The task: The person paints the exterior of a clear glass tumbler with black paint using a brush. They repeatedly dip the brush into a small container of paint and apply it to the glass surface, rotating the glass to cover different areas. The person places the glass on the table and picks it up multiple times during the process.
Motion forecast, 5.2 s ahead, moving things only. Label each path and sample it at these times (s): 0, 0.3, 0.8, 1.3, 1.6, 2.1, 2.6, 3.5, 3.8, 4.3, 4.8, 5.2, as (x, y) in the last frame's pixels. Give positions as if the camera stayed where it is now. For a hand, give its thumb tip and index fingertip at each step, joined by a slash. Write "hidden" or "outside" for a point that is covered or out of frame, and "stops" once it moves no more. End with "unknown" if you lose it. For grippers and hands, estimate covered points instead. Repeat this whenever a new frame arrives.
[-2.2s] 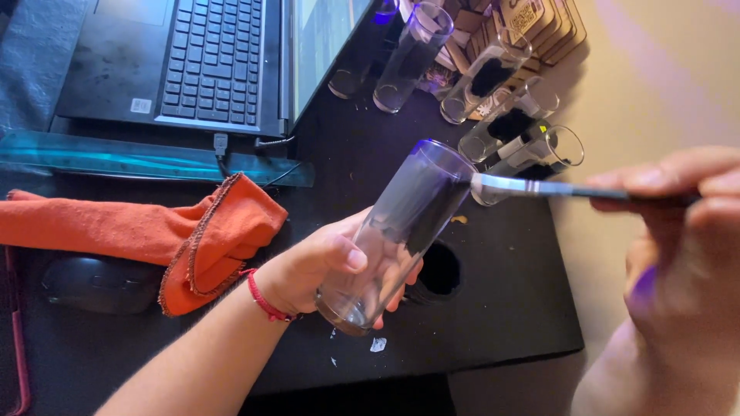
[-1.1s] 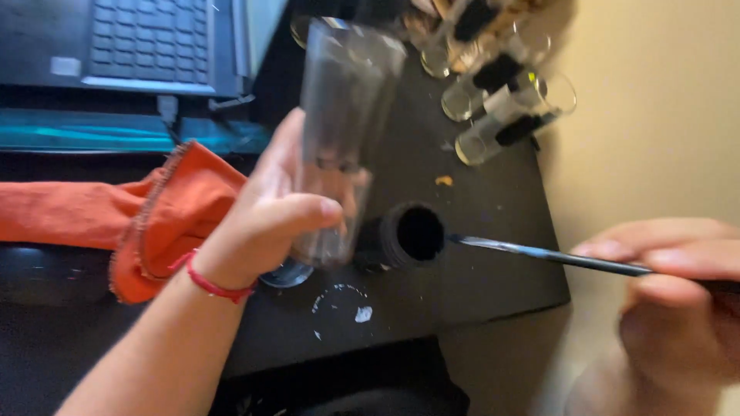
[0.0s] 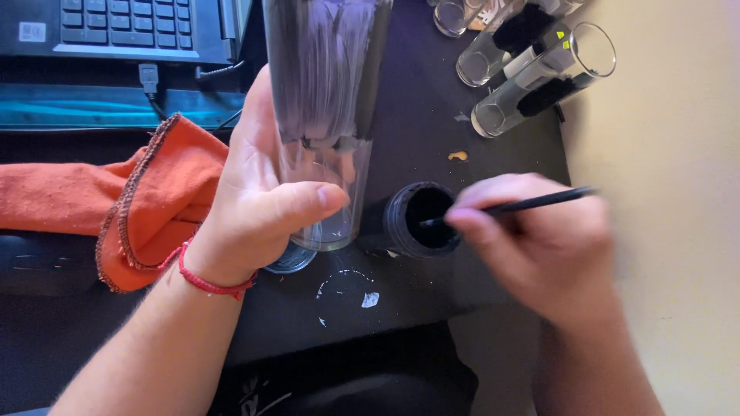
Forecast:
clear glass tumbler with black paint: (324, 116) (329, 114) (342, 118) (352, 136) (350, 134) (343, 130) (342, 126) (357, 128) (361, 128) (360, 129) (366, 135) (372, 136)
black-handled paintbrush: (506, 208) (623, 188) (664, 173) (553, 111) (579, 110) (605, 158) (564, 259) (564, 273) (560, 279) (552, 278) (573, 256) (573, 263)
left hand: (343, 185)/(329, 60) (349, 188)/(340, 69) (349, 195)/(356, 82) (335, 205)/(373, 112) (338, 204)/(368, 97) (338, 199)/(366, 92) (345, 198)/(365, 92) (359, 200)/(363, 84) (367, 198)/(359, 82) (364, 202)/(363, 88) (373, 210)/(368, 90) (377, 214)/(371, 95)
right hand: (460, 214)/(469, 211) (717, 168)/(693, 184) outside (623, 115)/(612, 97) (686, 113)/(682, 101) (726, 177)/(705, 175) (599, 301)/(622, 305) (603, 308)/(630, 300) (576, 306)/(616, 294) (587, 300)/(611, 290) (599, 291)/(621, 282) (630, 294)/(640, 302)

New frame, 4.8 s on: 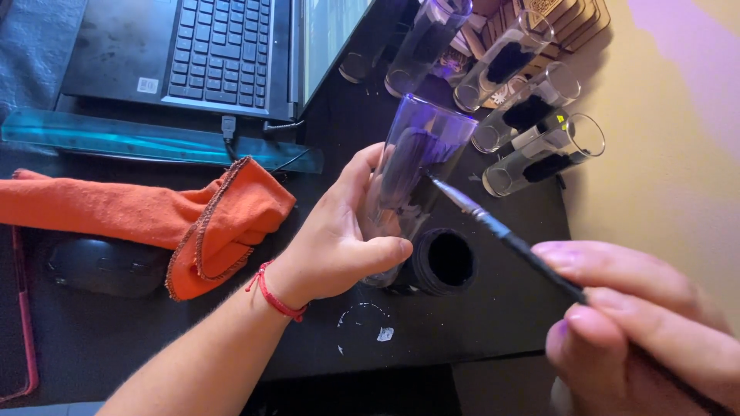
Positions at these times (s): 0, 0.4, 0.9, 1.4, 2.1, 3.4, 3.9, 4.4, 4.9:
clear glass tumbler with black paint: (410, 187) (415, 188) (426, 196) (417, 190) (409, 182) (405, 166) stops
black-handled paintbrush: (567, 287) (567, 293) (542, 291) (611, 294) (534, 292) (537, 302) (562, 275) (528, 278) (563, 263)
left hand: (413, 243)/(413, 154) (415, 247)/(415, 158) (411, 255)/(413, 169) (413, 240)/(414, 165) (411, 228)/(408, 157) (400, 227)/(382, 148) (400, 229)/(379, 147) (398, 226)/(376, 146) (397, 223)/(372, 144)
right hand: (585, 311)/(602, 309) (607, 314)/(617, 326) (565, 316)/(574, 308) (696, 384)/(654, 334) (544, 307)/(567, 300) (549, 341)/(555, 327) (559, 315)/(572, 312) (519, 307)/(534, 299) (556, 270)/(580, 277)

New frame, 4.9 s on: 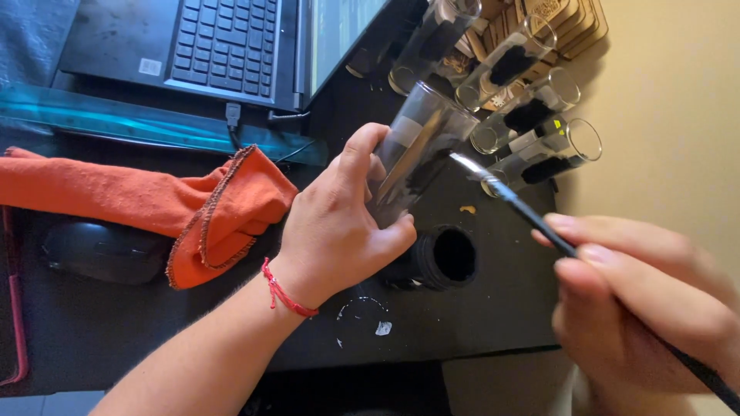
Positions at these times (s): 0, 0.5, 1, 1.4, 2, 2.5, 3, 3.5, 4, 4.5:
clear glass tumbler with black paint: (416, 159) (415, 160) (416, 159) (417, 160) (419, 157) (418, 157) (420, 177) (418, 172) (415, 177) (423, 191)
black-handled paintbrush: (578, 257) (541, 293) (524, 270) (516, 304) (529, 285) (519, 306) (546, 303) (558, 306) (543, 318) (590, 278)
left hand: (406, 216)/(387, 137) (405, 216)/(388, 138) (405, 219)/(388, 138) (407, 222)/(387, 138) (407, 224)/(389, 140) (405, 221)/(385, 137) (417, 231)/(412, 151) (419, 228)/(416, 146) (413, 226)/(421, 156) (408, 242)/(438, 167)
right hand: (572, 263)/(594, 270) (536, 349)/(532, 315) (536, 318)/(541, 301) (530, 335)/(532, 322) (533, 334)/(551, 322) (525, 357)/(520, 326) (562, 345)/(585, 350) (565, 345)/(578, 306) (565, 375)/(566, 347) (675, 305)/(672, 297)

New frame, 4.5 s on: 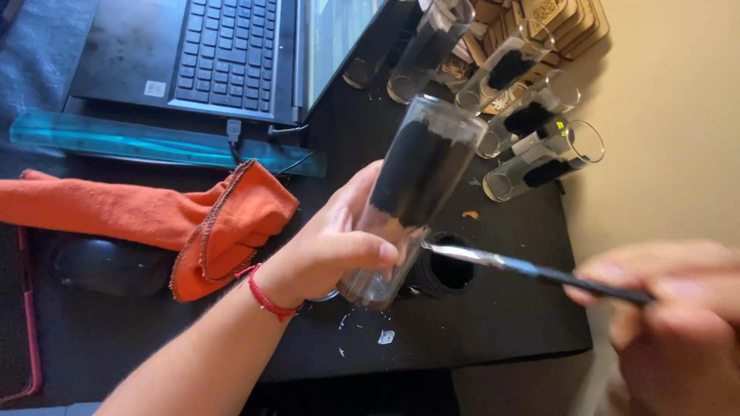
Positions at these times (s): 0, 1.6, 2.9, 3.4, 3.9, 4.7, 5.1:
clear glass tumbler with black paint: (410, 200) (418, 210) (425, 194) (382, 170) (332, 142) (416, 178) (413, 180)
black-handled paintbrush: (584, 284) (622, 283) (562, 242) (508, 226) (470, 215) (575, 227) (573, 238)
left hand: (394, 252)/(427, 175) (406, 261)/(435, 187) (419, 251)/(419, 169) (292, 234)/(315, 132) (337, 219)/(323, 122) (412, 243)/(405, 151) (411, 244)/(407, 153)
right hand: (671, 311)/(668, 303) outside/(702, 279) (628, 252)/(630, 249) unknown

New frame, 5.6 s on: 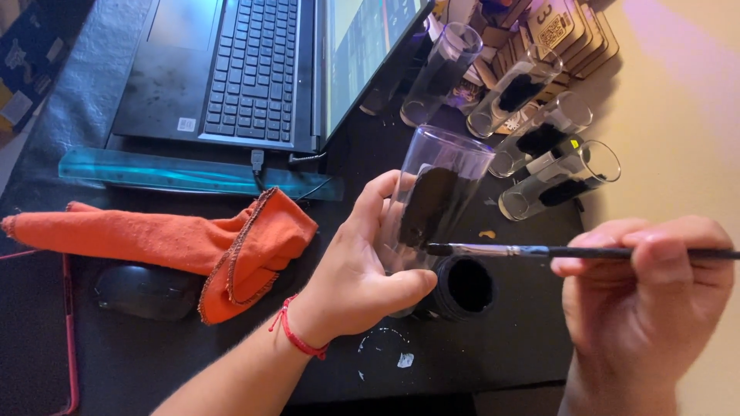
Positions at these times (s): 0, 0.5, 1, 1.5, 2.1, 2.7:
clear glass tumbler with black paint: (430, 210) (432, 209) (431, 214) (428, 214) (405, 184) (511, 135)
black-handled paintbrush: (590, 252) (591, 263) (593, 253) (597, 278) (714, 351) (667, 305)
left hand: (430, 274)/(424, 184) (428, 272)/(423, 185) (432, 272)/(421, 182) (429, 273)/(425, 180) (448, 253)/(405, 159) (521, 178)/(513, 121)
right hand: (636, 240)/(630, 251) (663, 251)/(658, 268) (658, 245)/(661, 262) (684, 273)/(669, 282) (662, 389)/(667, 389) (628, 331)/(641, 317)

